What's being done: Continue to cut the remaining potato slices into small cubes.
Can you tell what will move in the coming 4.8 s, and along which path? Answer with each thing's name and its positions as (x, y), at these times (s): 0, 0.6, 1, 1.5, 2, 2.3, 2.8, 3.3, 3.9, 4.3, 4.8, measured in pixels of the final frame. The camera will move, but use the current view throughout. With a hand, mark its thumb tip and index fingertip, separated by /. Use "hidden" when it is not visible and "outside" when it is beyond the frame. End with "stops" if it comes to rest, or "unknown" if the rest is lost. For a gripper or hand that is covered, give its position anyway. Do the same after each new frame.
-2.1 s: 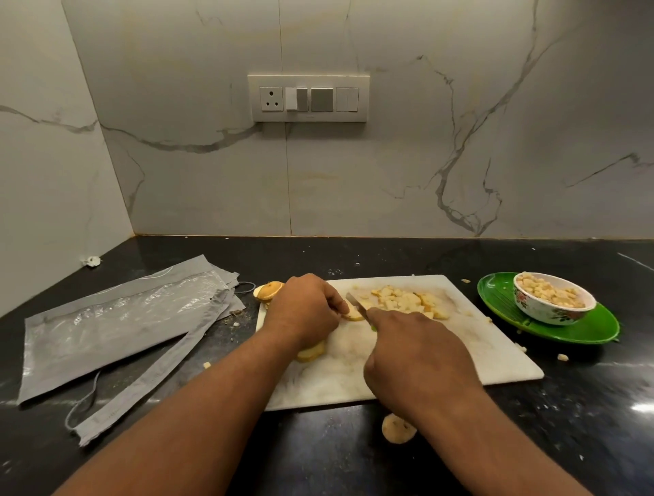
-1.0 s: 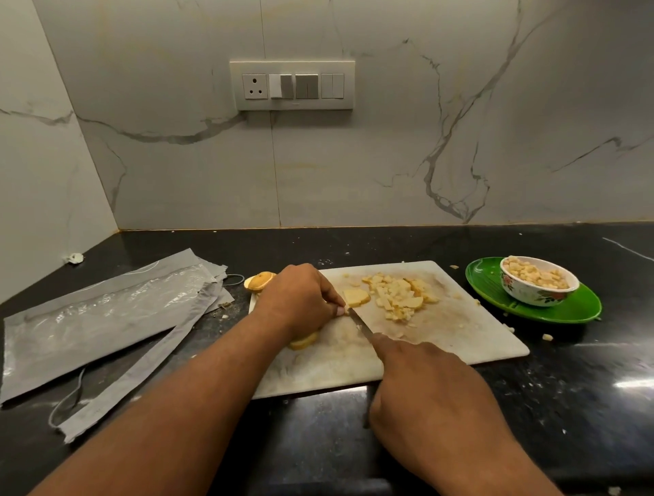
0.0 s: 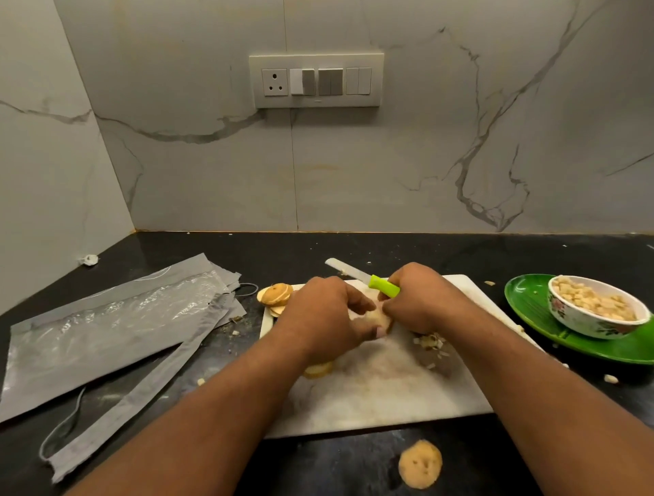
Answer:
green-handled knife: (370, 280) (369, 288) (398, 305) (382, 313) (390, 342) (395, 328) (391, 353) (356, 328) (392, 325) (400, 330) (386, 333)
pale potato slice: (374, 319) (368, 316) (371, 318) (378, 320) (375, 317) (375, 316) (376, 317) (376, 320) (399, 315) hidden hidden
large pale potato slice: hidden hidden hidden hidden hidden hidden hidden (316, 330) (313, 331) (360, 323) (369, 320)
left hand: (382, 322)/(373, 302) (362, 328)/(361, 320) (373, 321)/(367, 305) (380, 315)/(361, 310) (377, 313)/(363, 309) (372, 314)/(363, 312) (366, 309)/(361, 312) (325, 278)/(331, 274) (332, 325)/(298, 318) (353, 325)/(362, 306) (361, 321)/(359, 312)
right hand: (385, 302)/(387, 301) (377, 322)/(380, 311) (413, 324)/(395, 288) (395, 350)/(384, 303) (405, 407)/(391, 336) (407, 372)/(395, 302) (405, 404)/(392, 324) (368, 372)/(360, 324) (411, 363)/(398, 308) (420, 364)/(403, 306) (404, 368)/(387, 313)

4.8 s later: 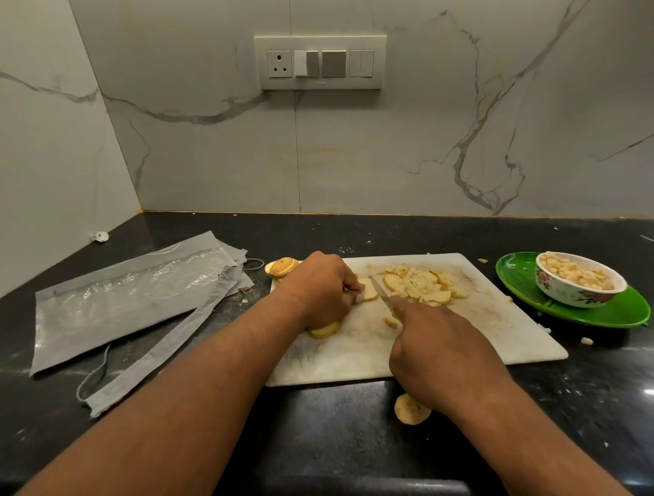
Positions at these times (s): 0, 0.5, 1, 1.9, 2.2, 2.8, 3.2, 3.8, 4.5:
green-handled knife: (385, 298) (372, 287) (368, 282) (377, 322) (383, 263) (355, 260) (368, 272) (363, 258) (384, 307)
large pale potato slice: (369, 289) (365, 290) (360, 288) (365, 287) (363, 287) (356, 289) (359, 290) (359, 287) (366, 292)
left hand: (361, 291)/(359, 284) (363, 293)/(358, 286) (349, 292)/(352, 285) (353, 287)/(352, 284) (341, 287)/(349, 268) (357, 299)/(353, 275) (360, 300)/(354, 274) (361, 300)/(362, 276) (368, 292)/(363, 286)
right hand: (401, 327)/(386, 280) (388, 316)/(377, 273) (383, 312)/(372, 270) (396, 368)/(379, 297) (383, 284)/(395, 283) (368, 274)/(369, 275) (370, 302)/(380, 293) (376, 277)/(376, 272) (397, 331)/(382, 292)

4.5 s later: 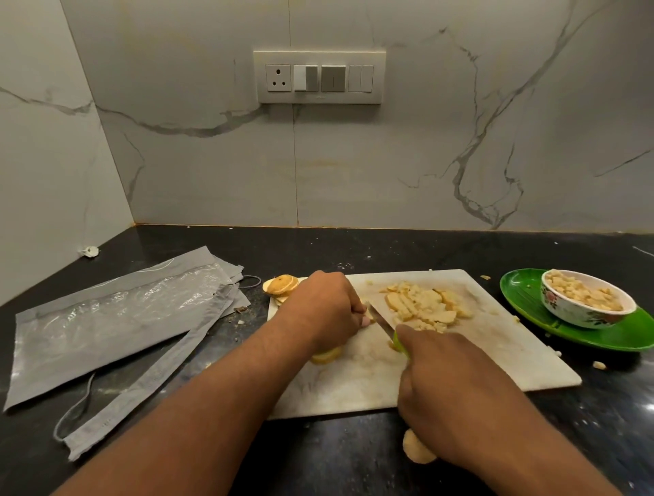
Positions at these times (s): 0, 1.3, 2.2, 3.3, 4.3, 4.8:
green-handled knife: (389, 331) (369, 308) (361, 323) (399, 323) (391, 336) (383, 328)
small oval potato slice: (327, 355) (327, 355) (327, 355) (366, 319) (380, 318) (380, 319)
left hand: (370, 312)/(365, 305) (361, 313)/(353, 309) (338, 313)/(340, 310) (363, 317)/(361, 303) (371, 312)/(363, 313) (367, 313)/(363, 311)
right hand: (403, 358)/(387, 314) (374, 325)/(367, 293) (374, 357)/(365, 322) (419, 342)/(405, 288) (414, 380)/(394, 314) (405, 371)/(389, 312)

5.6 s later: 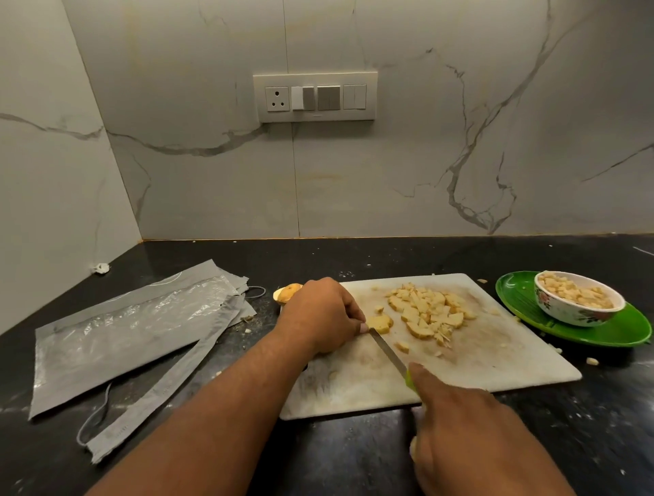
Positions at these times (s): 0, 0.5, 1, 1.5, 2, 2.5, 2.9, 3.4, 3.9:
green-handled knife: (396, 362) (434, 318) (431, 326) (422, 336) (395, 339) (398, 332) (422, 370) (385, 346) (383, 337)
left hand: (367, 320)/(361, 320) (398, 319)/(393, 306) (405, 322)/(389, 307) (387, 330)/(388, 318) (381, 325)/(364, 324) (377, 324)/(365, 321) (377, 322)/(362, 320) (304, 261)/(307, 264) (304, 296)/(293, 275)
right hand: (410, 393)/(404, 324) (449, 334)/(440, 294) (448, 342)/(436, 303) (441, 351)/(424, 311) (420, 372)/(398, 316) (424, 350)/(402, 305) (442, 379)/(420, 325) (416, 378)/(393, 319) (411, 360)/(388, 308)

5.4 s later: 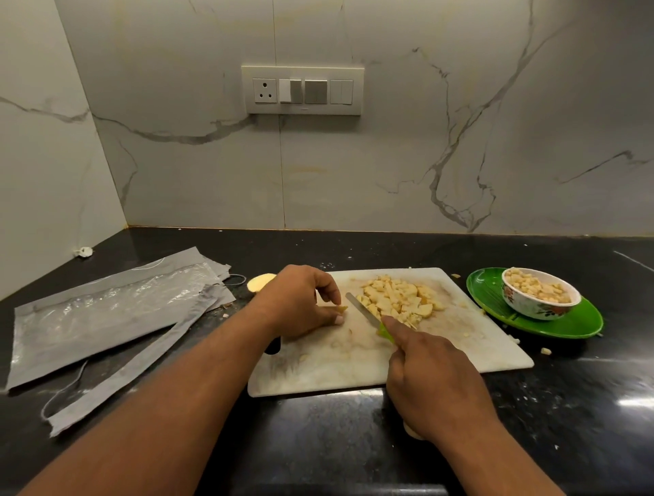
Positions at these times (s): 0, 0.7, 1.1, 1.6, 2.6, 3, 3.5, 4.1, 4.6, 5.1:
green-handled knife: (375, 322) (350, 313) (345, 314) (353, 338) (355, 319) (335, 315) (348, 324) (353, 338) (386, 301) (380, 311)
left hand: (346, 315)/(340, 304) (339, 317)/(333, 310) (338, 313)/(334, 309) (339, 313)/(333, 309) (329, 315)/(329, 308) (327, 315)/(327, 310) (324, 313)/(328, 311) (326, 315)/(328, 311) (355, 318)/(364, 312) (339, 326)/(346, 304)
right hand: (397, 335)/(384, 296) (364, 331)/(355, 288) (361, 334)/(351, 291) (370, 368)/(356, 310) (375, 349)/(363, 291) (354, 345)/(341, 293) (370, 357)/(356, 296) (374, 363)/(363, 303) (399, 315)/(394, 276) (396, 322)/(387, 286)

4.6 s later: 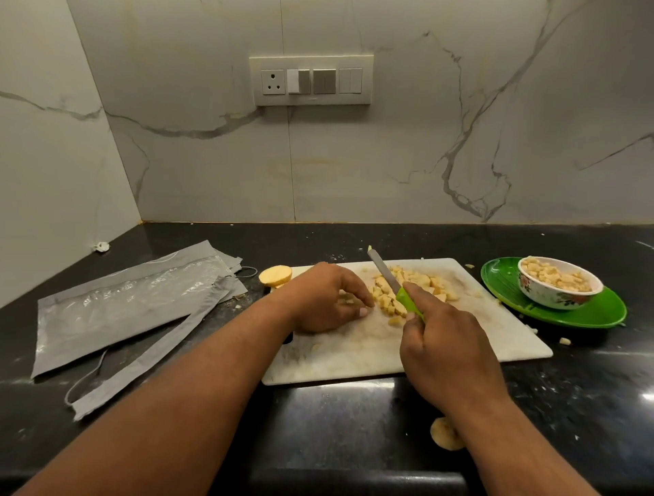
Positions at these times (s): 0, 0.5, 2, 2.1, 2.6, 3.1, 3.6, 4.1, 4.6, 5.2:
green-handled knife: (399, 290) (392, 301) (345, 309) (346, 310) (343, 301) (349, 318) (324, 308) (355, 306) (366, 309) (339, 305)
small thin potato slice: (348, 299) (339, 298) (342, 301) (342, 301) (331, 296) (338, 296) (335, 290) (335, 288) (340, 288) (347, 288)
left hand: (367, 309)/(376, 302) (351, 317)/(358, 295) (339, 301)/(340, 298) (340, 300)/(339, 298) (334, 302)/(325, 291) (336, 300)/(328, 285) (321, 276)/(320, 259) (332, 282)/(341, 274) (337, 292)/(353, 275) (303, 268)/(315, 254)
right hand: (412, 305)/(407, 265) (409, 312)/(399, 275) (361, 334)/(352, 283) (361, 342)/(352, 287) (360, 328)/(352, 278) (373, 351)/(358, 290) (337, 336)/(332, 292) (370, 331)/(364, 284) (383, 323)/(374, 285) (355, 327)/(345, 281)

